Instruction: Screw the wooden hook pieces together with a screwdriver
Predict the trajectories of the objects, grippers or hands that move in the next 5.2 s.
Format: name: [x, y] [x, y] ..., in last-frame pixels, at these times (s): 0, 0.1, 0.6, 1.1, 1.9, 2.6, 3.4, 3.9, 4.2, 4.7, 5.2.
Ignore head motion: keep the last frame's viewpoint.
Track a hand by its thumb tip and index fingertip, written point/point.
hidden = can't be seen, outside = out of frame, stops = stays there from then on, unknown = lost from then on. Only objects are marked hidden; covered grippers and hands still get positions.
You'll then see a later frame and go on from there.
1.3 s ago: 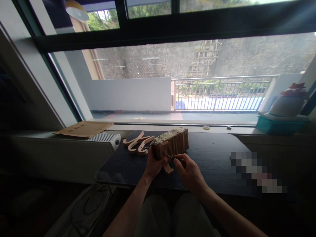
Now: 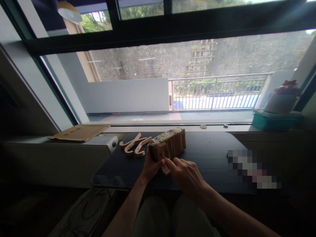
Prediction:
wooden board with hook: [167, 145] [167, 145] [167, 144] [167, 145] [167, 144] [165, 146] [162, 145] [160, 146] [159, 148] stops
black-handled screwdriver: [169, 161] [170, 161] [173, 160] [170, 162] [169, 161] [177, 161] [165, 148] [159, 148] [155, 147] stops
left hand: [164, 159]/[157, 150] [164, 159]/[156, 149] [165, 159]/[156, 148] [165, 158]/[156, 148] [165, 159]/[156, 147] [159, 153]/[154, 149] stops
right hand: [173, 167]/[166, 162] [172, 166]/[166, 163] [170, 164]/[170, 155] [172, 165]/[167, 160] [172, 165]/[167, 159] [174, 163]/[173, 159] [165, 151]/[163, 147] [159, 152]/[156, 148] [160, 148]/[154, 149] [158, 145]/[160, 145] [157, 147]/[158, 147]

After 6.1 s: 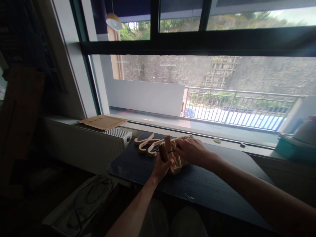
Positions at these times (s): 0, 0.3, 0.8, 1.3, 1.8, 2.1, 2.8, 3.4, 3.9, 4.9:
right hand: [176, 148]/[179, 150] [177, 151]/[175, 151] [175, 149]/[180, 150] [178, 155]/[177, 155] [178, 155]/[178, 151] [178, 154]/[175, 154] [178, 155]/[176, 156] [175, 153]/[177, 153] [177, 154]/[178, 156] [177, 151]/[180, 154]

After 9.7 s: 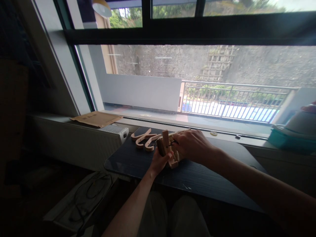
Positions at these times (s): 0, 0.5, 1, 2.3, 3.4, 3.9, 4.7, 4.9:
wooden board with hook: [170, 147] [170, 147] [176, 145] [176, 145] [169, 148] stops
black-handled screwdriver: [173, 144] [173, 145] [184, 154] [182, 155] [170, 146] [171, 145] stops
right hand: [176, 143]/[180, 146] [173, 144]/[177, 146] [183, 157]/[178, 152] [181, 157]/[177, 151] [171, 148]/[170, 148] [172, 145]/[174, 145] [170, 142]/[174, 144] [173, 143]/[171, 145]

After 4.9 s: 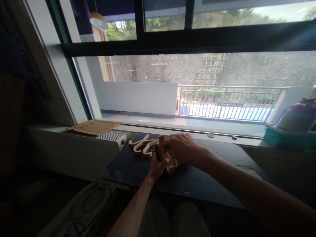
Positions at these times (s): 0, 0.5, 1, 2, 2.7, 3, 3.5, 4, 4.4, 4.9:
right hand: [169, 148]/[167, 150] [172, 150]/[169, 149] [169, 151]/[168, 153] [167, 146]/[171, 147] [164, 145]/[167, 145] [166, 149]/[166, 145] [172, 147]/[173, 148] [173, 150]/[171, 149] [168, 146]/[172, 148] [167, 147]/[171, 150]

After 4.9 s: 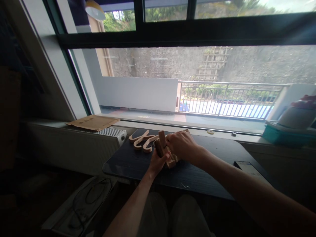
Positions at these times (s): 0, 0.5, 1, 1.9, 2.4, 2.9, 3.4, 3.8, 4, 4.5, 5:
right hand: [167, 142]/[171, 145] [169, 144]/[169, 147] [169, 140]/[173, 145] [173, 150]/[173, 146] [173, 147]/[173, 147] [172, 149]/[170, 148] [169, 145]/[173, 148] [171, 152]/[170, 152] [170, 148]/[172, 149] [172, 152]/[171, 152] [169, 144]/[173, 146]

